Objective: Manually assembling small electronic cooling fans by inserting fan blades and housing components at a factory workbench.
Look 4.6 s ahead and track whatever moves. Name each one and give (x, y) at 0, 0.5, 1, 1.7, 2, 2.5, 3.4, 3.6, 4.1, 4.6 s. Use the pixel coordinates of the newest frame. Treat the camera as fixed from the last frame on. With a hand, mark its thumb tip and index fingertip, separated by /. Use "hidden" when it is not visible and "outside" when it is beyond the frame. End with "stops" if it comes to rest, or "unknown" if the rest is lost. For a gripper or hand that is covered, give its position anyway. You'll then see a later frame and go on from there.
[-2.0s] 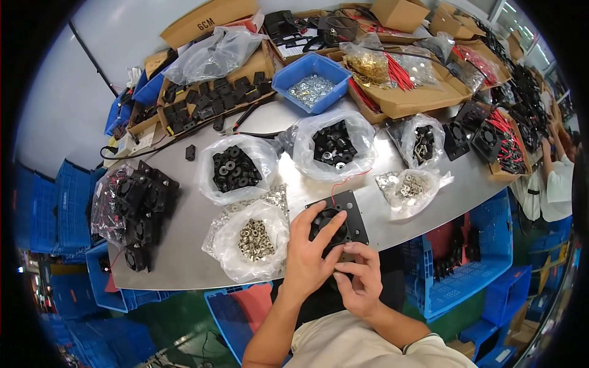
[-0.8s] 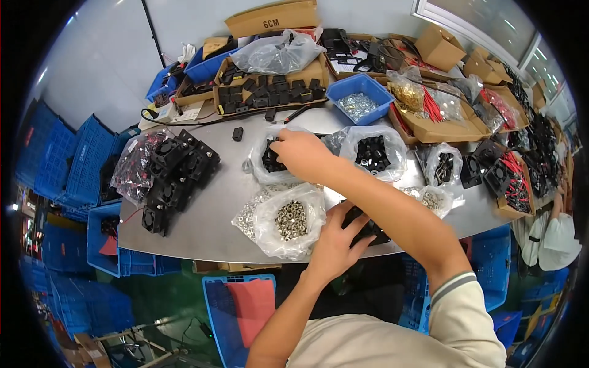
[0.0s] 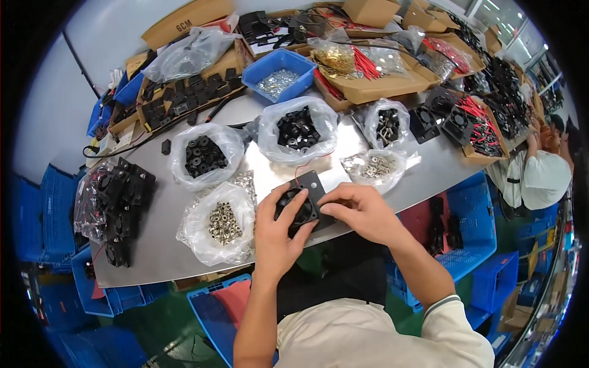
small silver nut: hidden hidden hidden hidden hidden hidden (304, 203) (342, 197) (324, 211) (329, 209)
right hand: (326, 209)/(322, 205) (373, 166)/(372, 161) (365, 179)/(364, 175) (300, 193)/(292, 187) (313, 200)/(307, 191) (298, 224)/(289, 217) (311, 210)/(306, 202) (341, 199)/(334, 188) (333, 215)/(325, 206) (331, 218)/(329, 204)

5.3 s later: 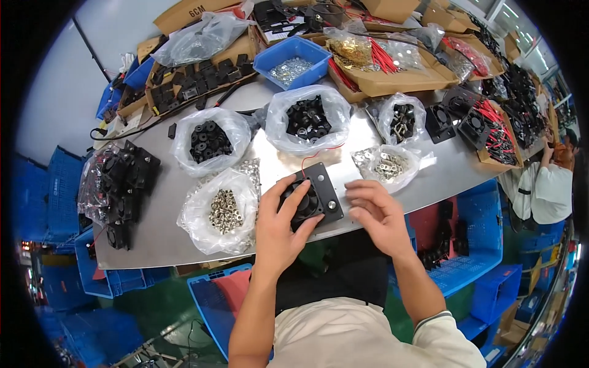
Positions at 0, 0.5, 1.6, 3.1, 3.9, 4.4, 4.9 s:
black cooling fan on bracket: (311, 197) (306, 202) (145, 124) stops
black cooling fan on bracket: (439, 122) (439, 122) (439, 122) (305, 196) (311, 194) (307, 197) (307, 197)
silver bolt with black head: hidden hidden hidden hidden hidden (412, 128) (317, 225)
left hand: (313, 218)/(305, 184) (317, 224)/(309, 189) (138, 242)/(133, 225) (287, 221)/(273, 188) (307, 212)/(279, 181) (295, 221)/(276, 197) (317, 232)/(320, 217)
right hand: (346, 222)/(342, 196) (355, 211)/(350, 189) (464, 132)/(476, 110) (326, 236)/(331, 188) (403, 142)/(402, 133) (414, 142)/(412, 129) (339, 231)/(338, 211)

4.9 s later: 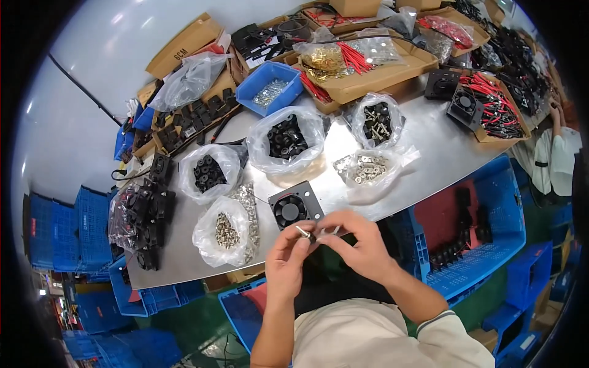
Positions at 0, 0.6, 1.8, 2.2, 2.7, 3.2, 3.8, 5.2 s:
silver bolt with black head: (306, 234) (317, 240) (310, 241) (306, 243) (310, 245) (312, 247) (308, 244) (274, 243)
left hand: (308, 240)/(310, 226) (309, 246)/(305, 231) (303, 244)/(305, 231) (302, 248)/(301, 233) (306, 251)/(303, 234) (307, 250)/(308, 237) (301, 249)/(303, 235) (272, 253)/(267, 240)
right hand: (326, 237)/(322, 219) (323, 244)/(319, 234) (315, 246)/(311, 238) (314, 247)/(310, 238) (317, 250)/(313, 242) (321, 252)/(316, 244) (316, 249)/(310, 239) (286, 130)/(290, 124)

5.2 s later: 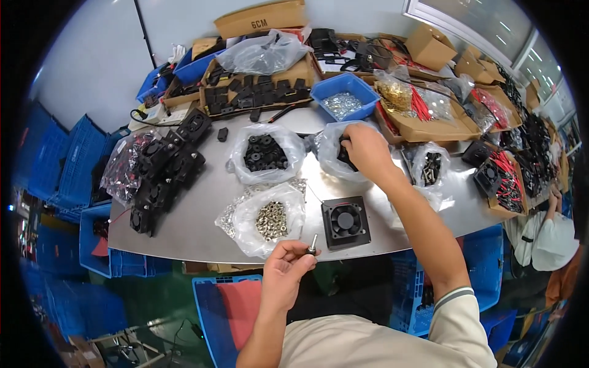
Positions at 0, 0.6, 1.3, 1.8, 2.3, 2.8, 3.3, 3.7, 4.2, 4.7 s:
silver bolt with black head: (313, 247) (316, 249) (345, 257) (350, 257) (358, 257) (380, 234) (358, 228) (356, 229) (362, 229) hidden
black plastic spacer ring: hidden (377, 200) (359, 246) (368, 242) (362, 257) (380, 234) hidden hidden hidden hidden
left hand: (309, 256)/(305, 242) (316, 260)/(315, 244) (340, 269)/(341, 254) (345, 269)/(347, 253) (352, 268)/(351, 253) (343, 237)/(351, 206) (344, 239)/(344, 203) (343, 238)/(340, 204) (346, 240)/(354, 208) (352, 240)/(356, 212)
right hand: (345, 143)/(350, 139) (382, 201)/(375, 183) (362, 255)/(358, 243) (375, 246)/(370, 237) (365, 264)/(365, 245) (380, 240)/(384, 224) (365, 237)/(368, 226) (365, 239)/(368, 229) (373, 250)/(373, 241) (298, 171)/(288, 162)

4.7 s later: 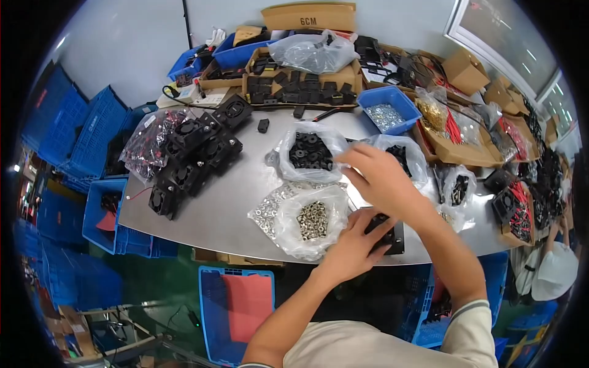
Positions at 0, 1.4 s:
right hand: (347, 173)/(339, 162) (426, 220)/(425, 218)

